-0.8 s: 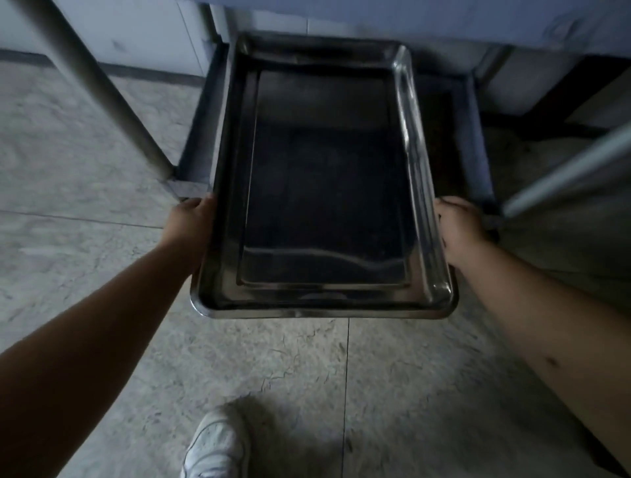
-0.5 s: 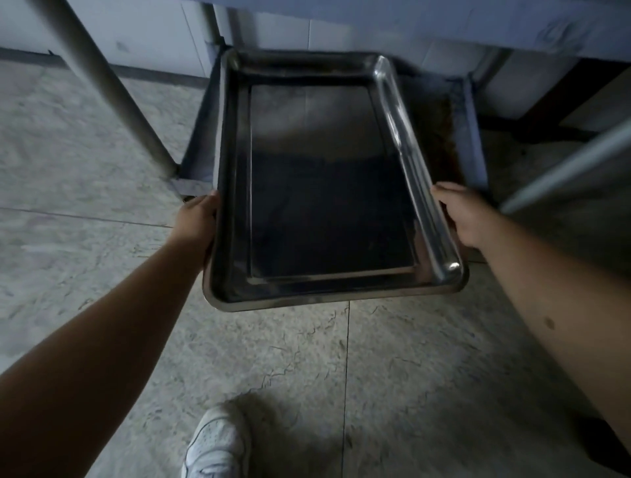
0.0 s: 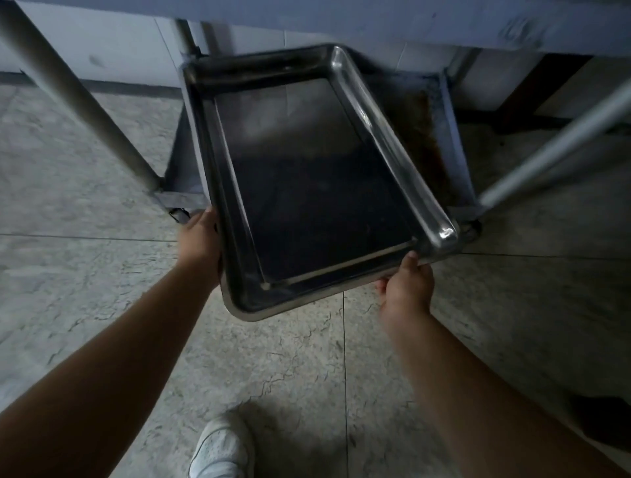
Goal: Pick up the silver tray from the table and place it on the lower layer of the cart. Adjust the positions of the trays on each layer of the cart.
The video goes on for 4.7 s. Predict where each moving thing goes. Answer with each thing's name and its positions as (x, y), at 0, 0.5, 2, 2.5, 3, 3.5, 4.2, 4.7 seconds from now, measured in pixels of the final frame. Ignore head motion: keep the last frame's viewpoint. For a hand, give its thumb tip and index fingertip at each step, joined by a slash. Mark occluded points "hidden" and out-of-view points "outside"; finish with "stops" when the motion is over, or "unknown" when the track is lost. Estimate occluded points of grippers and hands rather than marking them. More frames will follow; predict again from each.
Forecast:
shiny silver tray: (311, 179) (320, 183) (323, 127) (320, 115) (321, 107) stops
left hand: (219, 211)/(231, 216) (265, 234)/(282, 243) (324, 182)/(325, 178) (337, 175)/(335, 173) (329, 222)/(310, 164) unknown
right hand: (411, 252)/(398, 255) (453, 222)/(444, 232) (418, 212)/(435, 186) (396, 227)/(414, 170) (377, 247)/(402, 188) (537, 154)/(499, 77) unknown

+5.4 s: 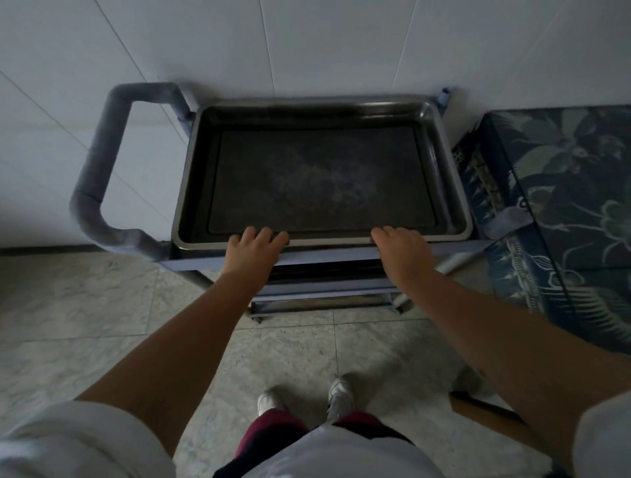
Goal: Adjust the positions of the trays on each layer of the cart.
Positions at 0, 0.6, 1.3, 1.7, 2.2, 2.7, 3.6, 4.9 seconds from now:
shiny silver tray: (314, 299) (314, 299) (314, 299) (314, 299) (314, 299) (314, 299) (314, 299) (313, 283)
dark metal tray: (325, 271) (325, 271) (325, 271) (325, 271) (306, 270) (309, 284) (306, 300) (306, 300)
left hand: (270, 265)/(279, 238) (291, 287)/(269, 243) (285, 319)/(274, 284) (287, 298)/(275, 273) (290, 297)/(272, 284) (288, 296)/(269, 292) (298, 338)/(276, 310) (296, 313)/(288, 308)
right hand: (389, 249)/(383, 246) (351, 306)/(367, 246) (328, 320)/(353, 282) (323, 305)/(339, 271) (330, 295)/(347, 278) (332, 294)/(348, 288) (331, 332)/(351, 305) (332, 311)/(337, 310)

